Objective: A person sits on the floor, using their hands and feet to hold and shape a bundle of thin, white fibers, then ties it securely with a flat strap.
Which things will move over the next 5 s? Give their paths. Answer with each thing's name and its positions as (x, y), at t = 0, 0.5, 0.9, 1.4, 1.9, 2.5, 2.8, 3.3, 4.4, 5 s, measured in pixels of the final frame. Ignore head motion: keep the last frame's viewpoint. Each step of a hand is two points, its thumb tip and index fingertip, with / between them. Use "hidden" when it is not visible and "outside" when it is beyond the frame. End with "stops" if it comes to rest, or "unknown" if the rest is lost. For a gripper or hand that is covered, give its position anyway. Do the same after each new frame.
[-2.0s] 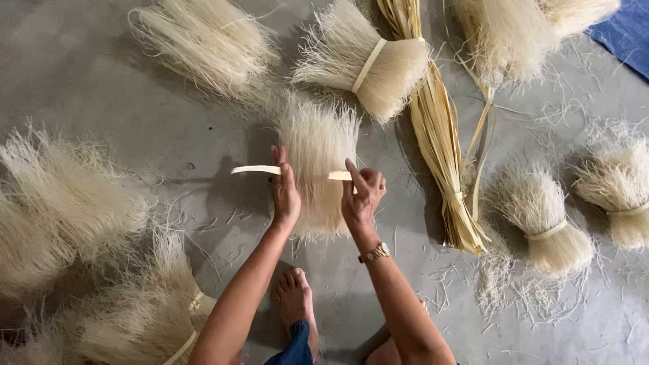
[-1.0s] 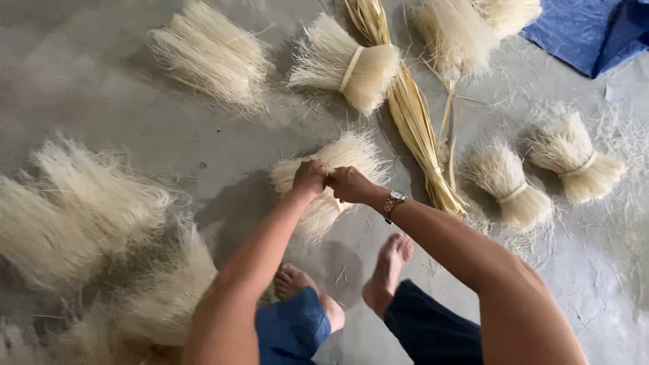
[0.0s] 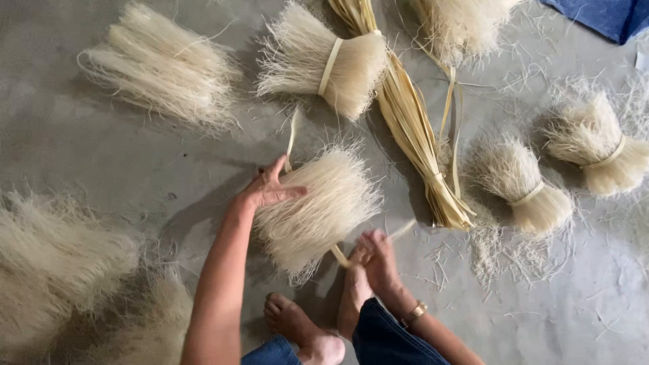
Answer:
bundle of thin white fibers: (316, 211) (313, 205) (314, 205) (310, 203) (313, 203) (315, 200) (317, 205) (324, 163) (301, 199) (310, 203)
flat pale tying strap: (339, 254) (250, 176) (250, 176) (247, 176) (242, 197) (318, 215) (335, 215) (311, 239) (293, 168) (312, 167)
left hand: (310, 192)/(284, 158) (296, 203)/(264, 198) (293, 194)/(269, 190) (256, 177)/(247, 193) (261, 188)/(259, 194) (324, 203)/(277, 197) (327, 214)/(290, 203) (328, 207)/(277, 160) (293, 237)/(307, 227) (242, 210)/(233, 192)
right hand: (373, 231)/(366, 232) (341, 215)/(349, 203) (342, 218)/(349, 206) (378, 258)/(375, 261) (366, 192)/(358, 193) (322, 210)/(342, 198) (330, 228)/(333, 214) (324, 215)/(325, 194) (338, 198)/(324, 177) (359, 195)/(343, 190)

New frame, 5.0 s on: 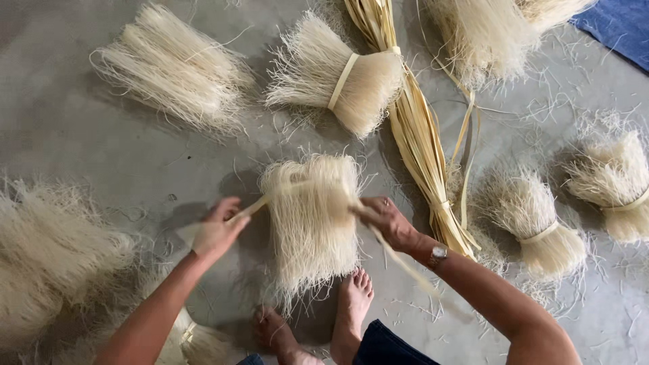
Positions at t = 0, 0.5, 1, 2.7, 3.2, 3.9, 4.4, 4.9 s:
bundle of thin white fibers: (312, 223) (312, 223) (312, 223) (312, 225) (315, 228) (294, 241) (175, 273) (287, 236)
flat pale tying strap: (319, 186) (293, 39) (411, 144) (417, 161) (368, 174) (355, 198) (139, 117) (200, 189)
left hand: (245, 222)/(238, 203) (224, 206)/(214, 196) (313, 180)/(280, 155) (268, 195)/(259, 203) (298, 218)/(293, 211) (274, 245)/(270, 226) (134, 311)/(141, 287) (255, 240)/(253, 232)
right hand: (364, 221)/(349, 213) (379, 94)/(368, 85) (357, 179)/(360, 160) (405, 182)/(401, 186) (356, 230)/(358, 221) (334, 221)/(331, 212) (224, 225)/(216, 224) (313, 202)/(305, 201)

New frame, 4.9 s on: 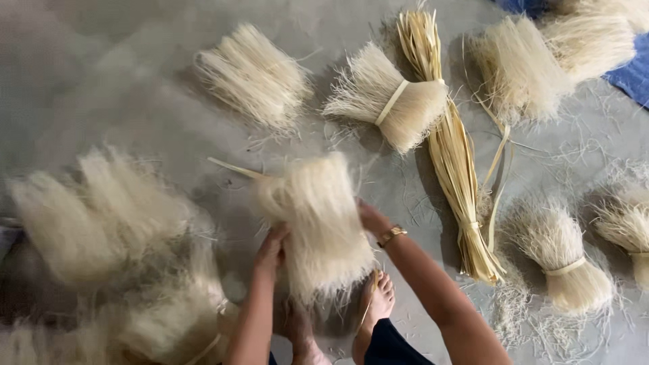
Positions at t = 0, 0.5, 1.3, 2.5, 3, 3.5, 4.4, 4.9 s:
bundle of thin white fibers: (319, 225) (346, 213) (351, 205) (360, 206) (350, 229) (350, 241) (349, 255) (346, 243)
flat pale tying strap: (248, 173) (288, 198) (297, 186) (372, 201) (361, 236) (365, 238) (354, 225) (353, 210)
left hand: (298, 218)/(291, 216) (335, 195)/(324, 194) (270, 186)/(276, 201) (334, 166)/(333, 171) (352, 186)/(346, 190) (364, 202)/(361, 211) (360, 234)/(360, 245) (361, 221)/(358, 235)
right hand: (346, 201)/(337, 200) (373, 215)/(385, 226) (400, 187)/(398, 178) (351, 188)/(350, 181) (341, 216)/(350, 210) (361, 217)/(359, 211) (363, 219)/(365, 217) (361, 207)/(363, 208)

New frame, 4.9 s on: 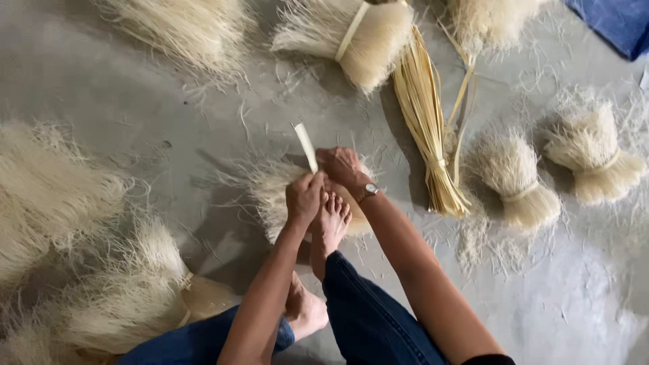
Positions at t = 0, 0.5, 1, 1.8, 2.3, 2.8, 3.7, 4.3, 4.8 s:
flat pale tying strap: (313, 165) (314, 161) (336, 178) (315, 202) (335, 209) (323, 185) (329, 157) (324, 179) (326, 174)
left hand: (324, 176)/(322, 191) (326, 170)/(327, 186) (333, 188)/(333, 203) (314, 185)/(320, 184) (322, 184)/(319, 191) (322, 170)/(320, 175) (317, 184)/(311, 177) (316, 168)/(312, 176) (322, 186)/(319, 189)
right hand: (322, 161)/(324, 162) (316, 159)/(318, 155) (315, 165)/(311, 157) (303, 163)/(303, 159) (305, 167)/(300, 162) (282, 120)/(285, 112) (292, 190)/(291, 194) (336, 173)/(334, 180) (316, 144)/(322, 148)

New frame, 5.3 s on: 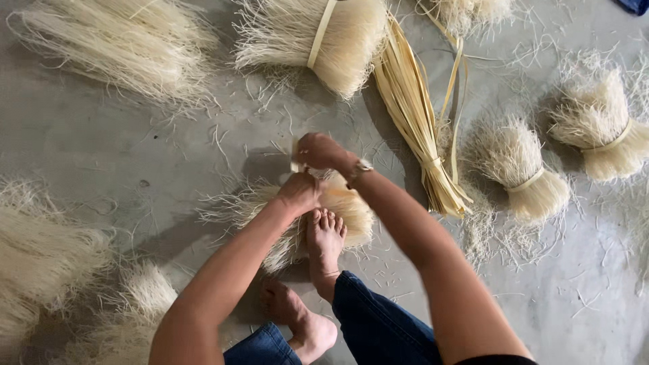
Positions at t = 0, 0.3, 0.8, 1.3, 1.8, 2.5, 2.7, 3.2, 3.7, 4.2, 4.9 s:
bundle of thin white fibers: (302, 218) (302, 218) (305, 214) (306, 217) (315, 209) (306, 191) (311, 196) (308, 194) (311, 200) (310, 206) (315, 204)
flat pale tying strap: (320, 176) (314, 195) (316, 190) (324, 185) (358, 143) (328, 199) (328, 197) (330, 201) (327, 198) (331, 202) (334, 204)
left hand: (316, 192)/(315, 199) (312, 192)/(311, 192) (315, 187)/(310, 194) (323, 192)/(322, 195) (326, 185)/(326, 186) (311, 172)/(311, 161) (306, 168)/(308, 161) (303, 165)/(305, 169) (301, 176)/(304, 175) (311, 181)/(312, 187) (317, 186)/(317, 185)
right hand: (295, 155)/(302, 155) (327, 192)/(329, 187) (326, 195)/(324, 194) (325, 160)/(326, 168) (331, 179)/(333, 173) (315, 166)/(320, 172) (317, 155)/(317, 156) (297, 180)/(303, 180) (308, 164)/(310, 168) (320, 169)/(324, 168) (334, 188)/(335, 188)

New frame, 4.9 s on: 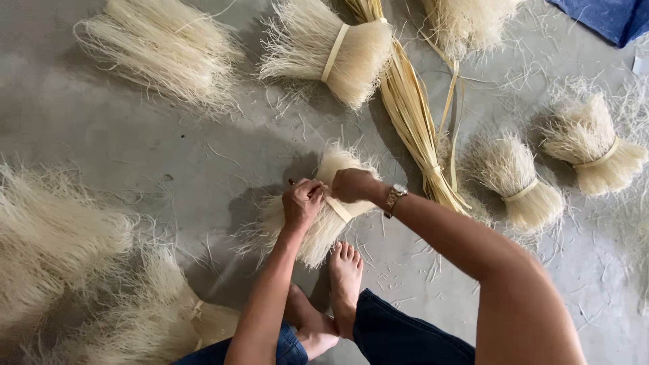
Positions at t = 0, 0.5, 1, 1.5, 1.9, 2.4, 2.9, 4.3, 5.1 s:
bundle of thin white fibers: (319, 208) (331, 218) (309, 209) (304, 211) (308, 211) (314, 204) (314, 203) (321, 158) (318, 160)
flat pale tying strap: (338, 208) (344, 218) (335, 199) (324, 204) (327, 207) (331, 209) (329, 207) (328, 168) (319, 168)
left hand: (322, 188)/(323, 188) (337, 224)/(338, 196) (333, 206)/(321, 198) (327, 219)/(327, 225) (326, 216)/(327, 211) (330, 211)/(326, 211) (324, 209)/(323, 212) (299, 170)/(291, 169) (310, 171)/(291, 176)
right hand: (337, 195)/(338, 196) (354, 190)/(360, 195) (340, 209)/(344, 211) (334, 210)/(338, 212) (334, 210)/(338, 207) (334, 208)/(335, 206) (333, 206)/(337, 203) (340, 163)/(341, 131) (355, 160)/(331, 141)

